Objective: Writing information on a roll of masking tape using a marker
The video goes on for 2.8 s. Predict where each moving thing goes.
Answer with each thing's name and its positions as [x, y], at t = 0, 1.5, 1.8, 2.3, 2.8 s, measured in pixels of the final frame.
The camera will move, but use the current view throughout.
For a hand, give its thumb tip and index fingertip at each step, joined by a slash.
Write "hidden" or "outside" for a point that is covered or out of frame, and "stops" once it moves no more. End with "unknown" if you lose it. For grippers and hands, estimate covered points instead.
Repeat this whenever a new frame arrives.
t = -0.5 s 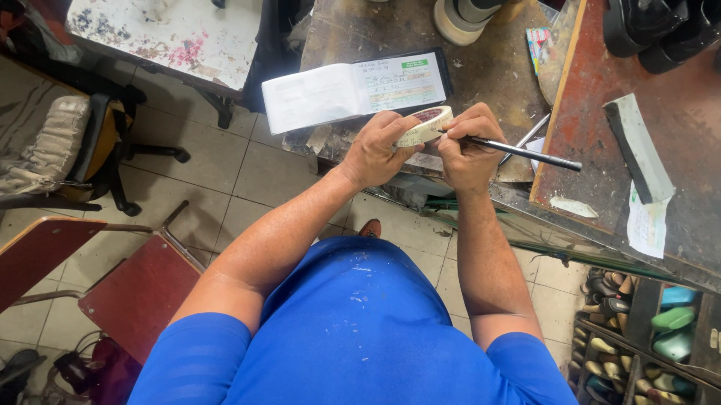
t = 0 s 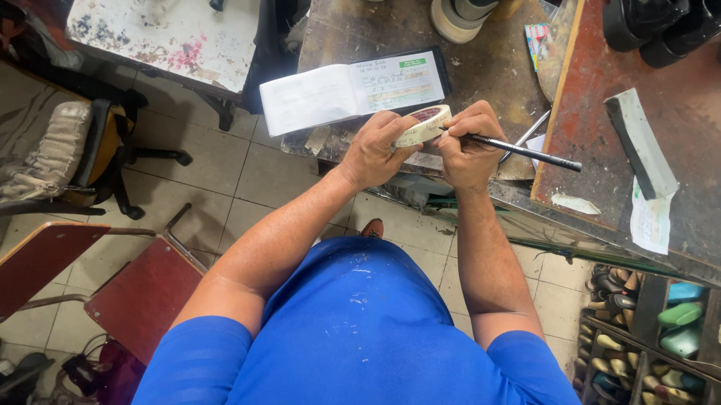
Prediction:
left hand: [421, 144]/[421, 122] [424, 145]/[415, 131] stops

